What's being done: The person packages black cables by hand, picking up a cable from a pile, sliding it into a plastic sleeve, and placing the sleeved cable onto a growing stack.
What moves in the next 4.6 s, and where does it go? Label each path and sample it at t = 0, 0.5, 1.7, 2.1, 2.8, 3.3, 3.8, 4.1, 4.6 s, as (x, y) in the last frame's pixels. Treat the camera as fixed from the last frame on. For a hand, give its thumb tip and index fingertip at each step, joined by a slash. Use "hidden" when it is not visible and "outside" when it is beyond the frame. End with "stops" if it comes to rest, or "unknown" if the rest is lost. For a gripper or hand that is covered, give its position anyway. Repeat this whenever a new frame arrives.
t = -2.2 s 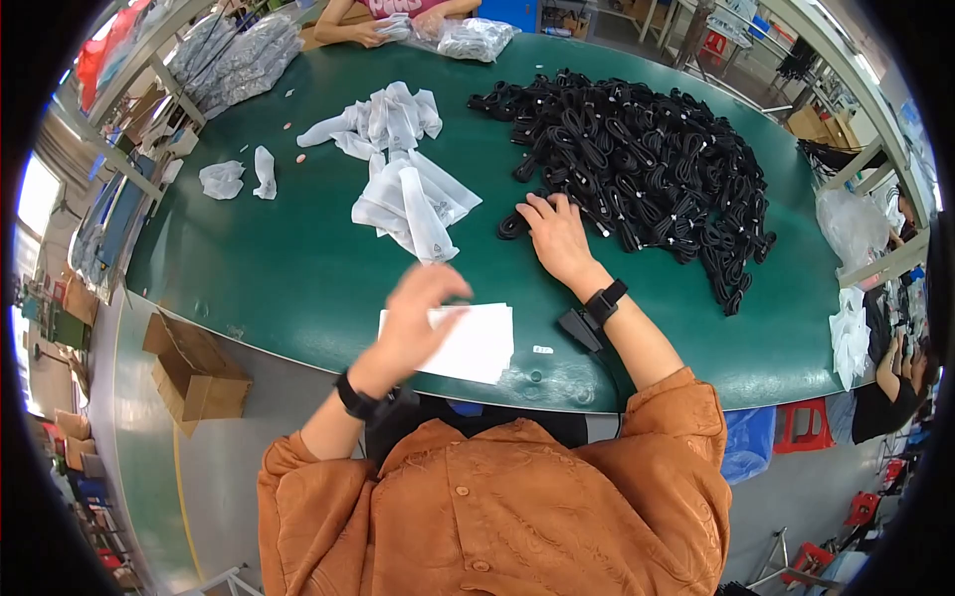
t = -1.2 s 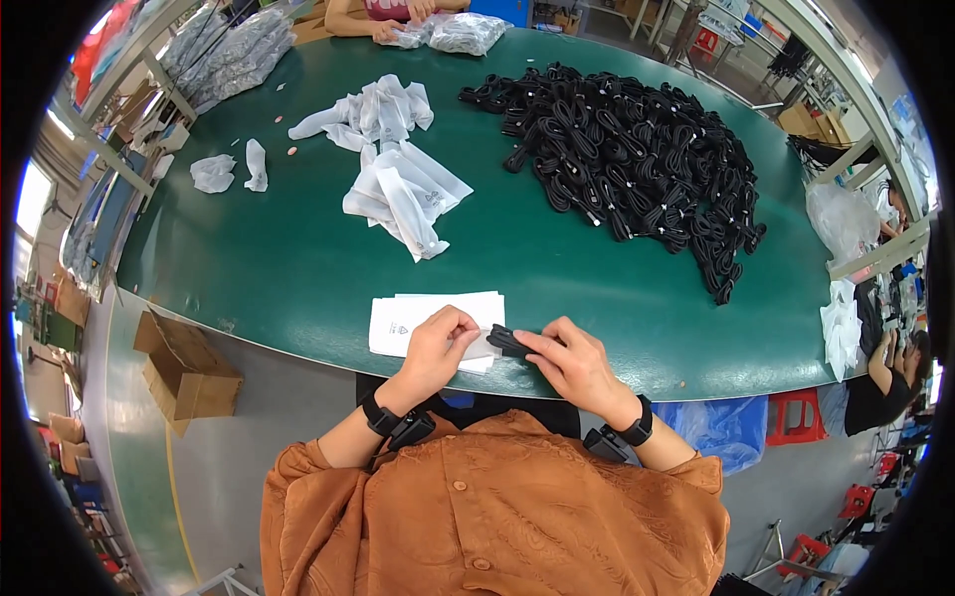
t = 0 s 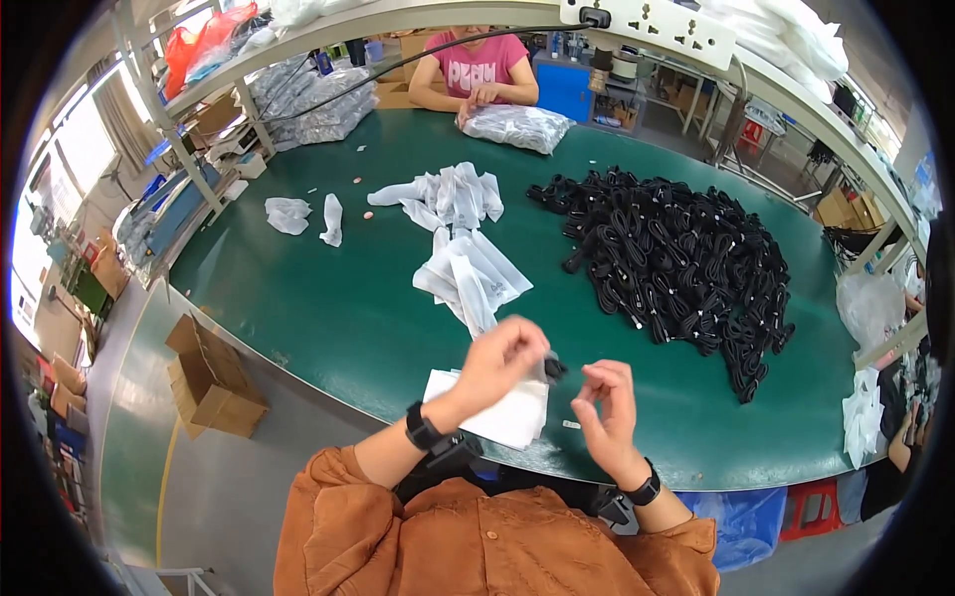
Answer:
white plastic sleeve: (515, 359) (542, 329) (551, 265) stops
white plastic sleeve: hidden hidden (485, 408) (498, 407) (512, 273) (525, 283) stops
coiled black cable: hidden hidden hidden hidden hidden hidden (640, 303) (650, 355) (624, 373)
left hand: (542, 350)/(537, 347) (533, 282)/(536, 286) (519, 417)/(518, 413) (530, 422)/(531, 421) (516, 351)/(507, 280) (491, 428)/(506, 368) (539, 412)/(537, 398) (559, 412)/(562, 398) (574, 403)/(571, 394)
right hand: (573, 396)/(582, 373) (577, 352)/(579, 327) (578, 440)/(577, 420) (558, 443)/(554, 422) (542, 408)/(554, 353) (531, 417)/(532, 368) (634, 307)/(641, 295) (656, 349)/(654, 336) (625, 375)/(624, 354)

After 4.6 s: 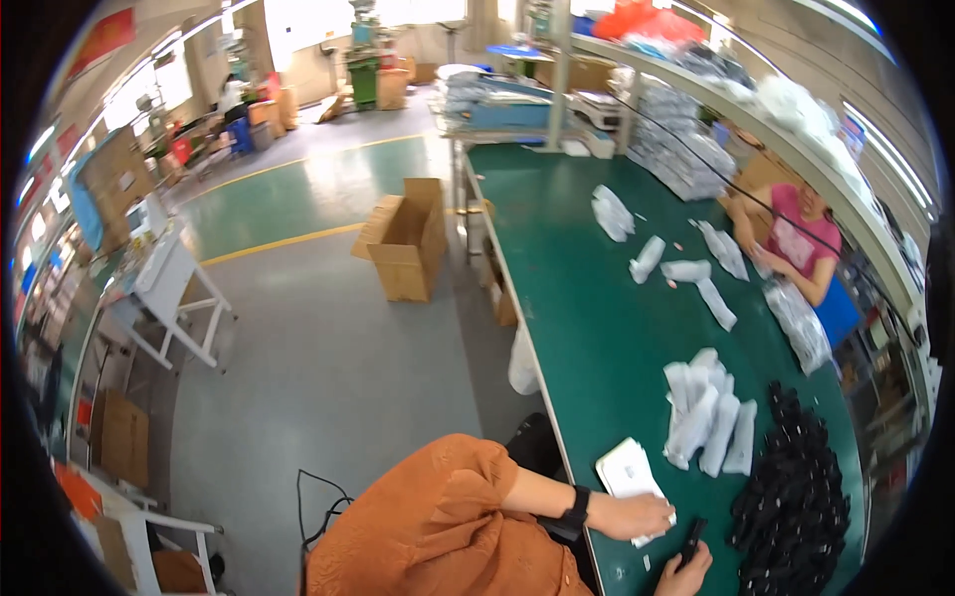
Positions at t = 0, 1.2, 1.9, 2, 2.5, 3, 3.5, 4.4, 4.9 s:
coiled black cable: (689, 544) (634, 547) hidden hidden hidden hidden hidden hidden hidden
white plastic sleeve: (633, 486) (636, 484) (721, 403) stops
coiled black cable: hidden hidden (734, 514) (726, 516) (649, 541) (638, 540) (653, 538) (654, 520) (686, 484)
white plastic sleeve: hidden hidden (639, 481) (639, 481) (622, 475) (642, 474) (620, 475) (650, 503) (684, 459)
left hand: (645, 531)/(650, 523) (637, 517)/(643, 517) (673, 473)/(688, 462) (637, 508)/(649, 504) (628, 500)/(631, 497) (636, 506)/(642, 504) (625, 492)/(628, 492) (662, 500)/(661, 499) (697, 472)/(693, 471)
right hand: (689, 546)/(704, 532) (627, 549)/(636, 533) (725, 522)/(742, 512) (720, 523)/(734, 516) (647, 563)/(660, 551) (649, 554)/(645, 543) (655, 558)/(666, 545) (648, 531)/(660, 519) (673, 506)/(688, 493)

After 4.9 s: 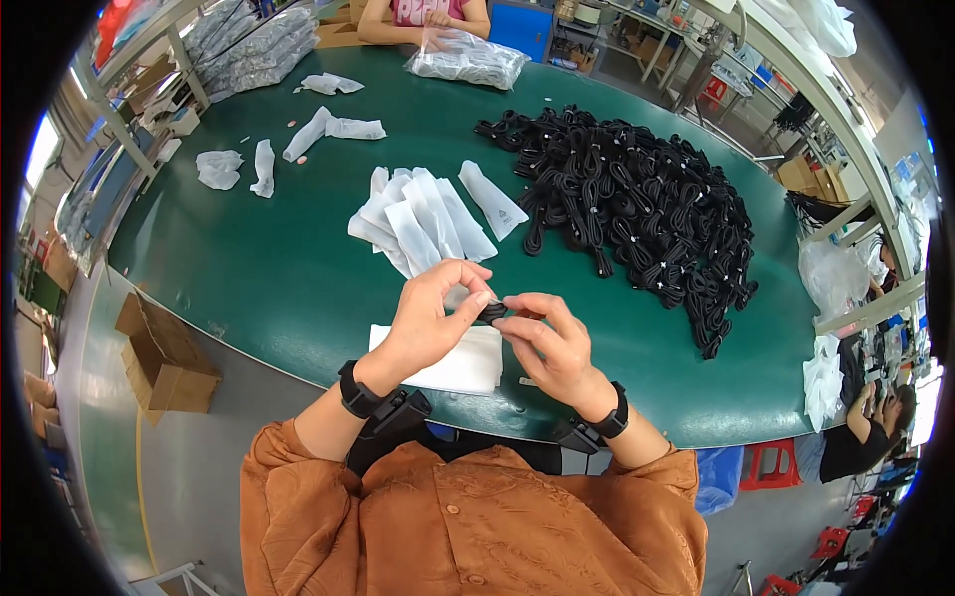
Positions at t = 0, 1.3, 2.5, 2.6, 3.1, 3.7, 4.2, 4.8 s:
white plastic sleeve: (457, 299) (518, 331) (404, 205) (404, 205) (404, 205) (404, 205) (404, 205) hidden
white plastic sleeve: hidden hidden (434, 362) (435, 362) (444, 365) (462, 381) (483, 349) (405, 227)
bunch of sleeved cables: (412, 225) (412, 225) (412, 225) (412, 225) (412, 225) (412, 225) (412, 225) (431, 232)
left hand: (485, 294)/(482, 295) (528, 333)/(531, 303) (475, 361)/(470, 356) (475, 361)/(470, 356) (481, 370)/(479, 367) (482, 371)/(481, 371) (481, 314)/(481, 316) (402, 222)/(386, 186)
right hand: (507, 335)/(499, 319) (555, 290)/(562, 288) (550, 398)/(548, 378) (550, 398)/(547, 378) (545, 407)/(540, 387) (540, 404)/(530, 383) (519, 356)/(531, 335) (481, 271)/(500, 228)

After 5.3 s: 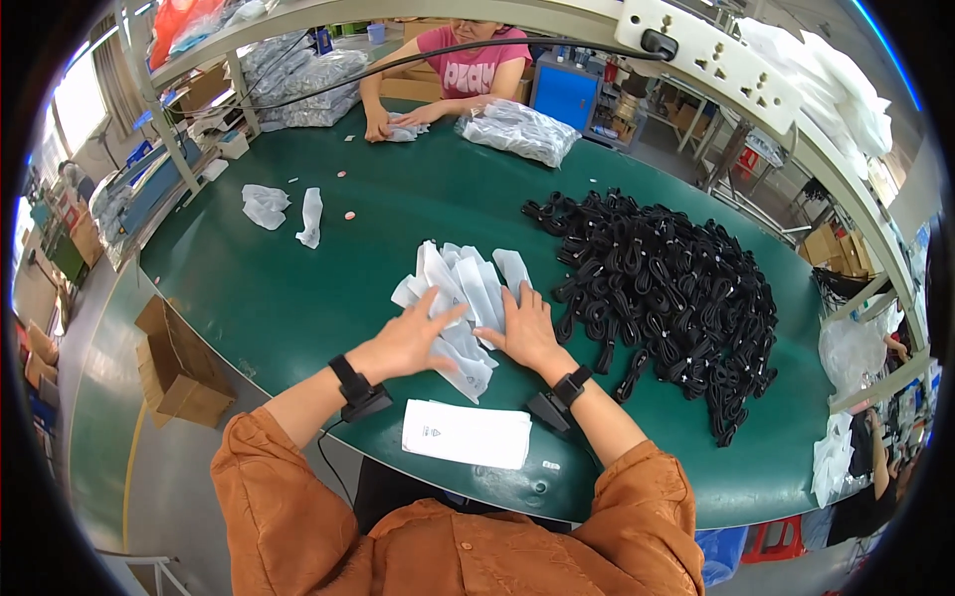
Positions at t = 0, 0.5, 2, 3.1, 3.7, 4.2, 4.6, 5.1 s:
white plastic sleeve: (513, 274) hidden (495, 248) (495, 184) hidden hidden hidden hidden
bunch of sleeved cables: (455, 310) (462, 320) (426, 271) (442, 180) stops
cable in white sleeve: (310, 218) (310, 218) (370, 241) (354, 212) stops
coiled black cable: hidden hidden hidden hidden hidden (556, 427) (538, 445) (525, 422)
white plastic sleeve: hidden hidden hidden hidden (462, 426) (456, 422) (462, 421) (494, 419)
left hand: (442, 359)/(460, 302) (427, 256)/(428, 251) (394, 309)/(379, 251) (375, 363)/(365, 314) (504, 449)/(504, 431) (499, 429)/(495, 425) (496, 429)/(496, 427) (505, 417)/(503, 410)

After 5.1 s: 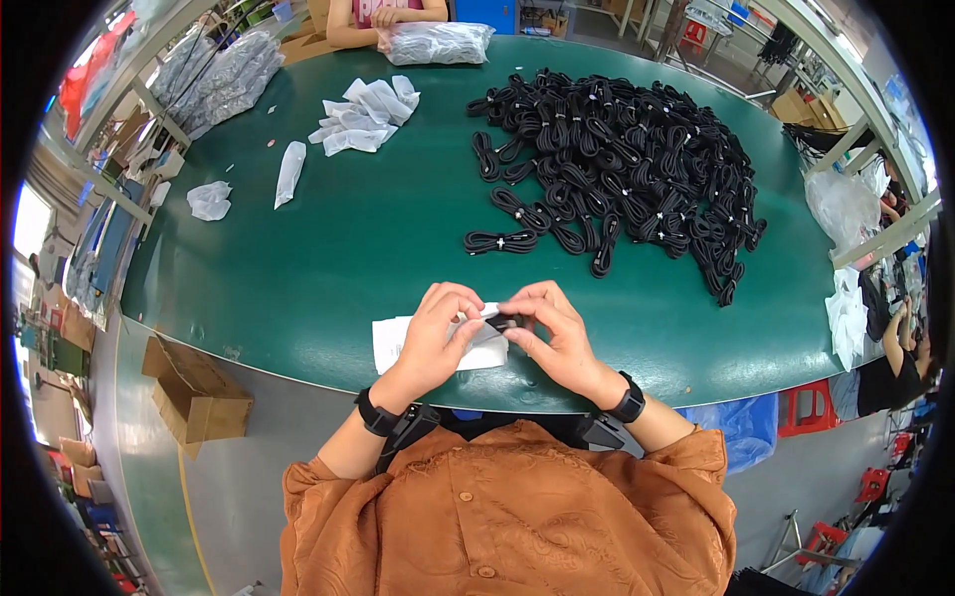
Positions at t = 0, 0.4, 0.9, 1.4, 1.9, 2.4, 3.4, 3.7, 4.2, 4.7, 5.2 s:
white plastic sleeve: (469, 328) (433, 245) (413, 198) stops
coiled black cable: (500, 243) (500, 243) (510, 283) (539, 340) (532, 336) (522, 343) (518, 355) (497, 325) hidden hidden hidden
white plastic sleeve: hidden hidden (437, 344) (438, 341) (436, 340) (436, 340) (449, 326) (475, 324) (393, 202) stops
coiled black cable: (604, 246) (604, 246) (604, 246) (604, 246) (604, 246) (604, 246) (604, 246) (604, 246) (617, 253) (532, 352) (503, 344)
left hand: (479, 322)/(474, 315) (410, 209)/(418, 207) (493, 350)/(489, 338) (483, 339)/(476, 337) (478, 339)/(474, 335) (472, 340)/(471, 336) (483, 349)/(487, 345) (479, 314)/(473, 309) (470, 326)/(466, 310) (478, 344)/(472, 340) (487, 346)/(485, 342)
right hand: (507, 335)/(503, 309) (479, 275)/(474, 245) (517, 285)/(518, 273) (546, 350)/(539, 328) (545, 351)/(532, 329) (539, 355)/(524, 333) (516, 356)/(513, 343) (512, 338)/(508, 315) (610, 274)/(619, 258) (558, 363)/(552, 342) (529, 355)/(513, 338)

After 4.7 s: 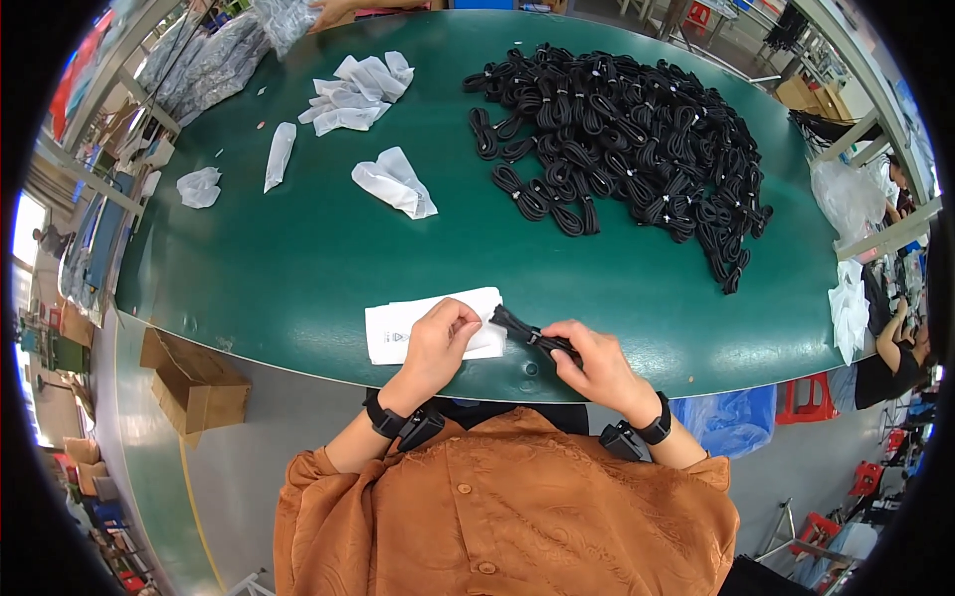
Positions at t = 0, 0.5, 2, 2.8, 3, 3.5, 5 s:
coiled black cable: (534, 337) (504, 328) hidden hidden hidden hidden hidden
white plastic sleeve: (433, 328) (443, 311) (459, 183) stops
coiled black cable: hidden hidden (535, 329) (526, 347) (508, 318) hidden hidden
white plastic sleeve: hidden hidden (435, 331) (443, 334) (474, 320) (444, 232) (417, 247)
coiled black cable: (519, 194) (519, 194) (519, 194) (519, 194) (519, 194) (519, 194) (529, 284)
left hand: (478, 327)/(472, 323) (487, 330)/(485, 326) (488, 331)/(484, 328) (487, 339)/(487, 337) (478, 312)/(475, 307) (426, 193)/(432, 194) (477, 345)/(470, 292)
right hand: (560, 347)/(554, 326) (530, 339)/(514, 321) (569, 346)/(554, 325) (534, 346)/(522, 329) (521, 326)/(509, 308) (472, 245)/(465, 226) (535, 293)/(538, 276)

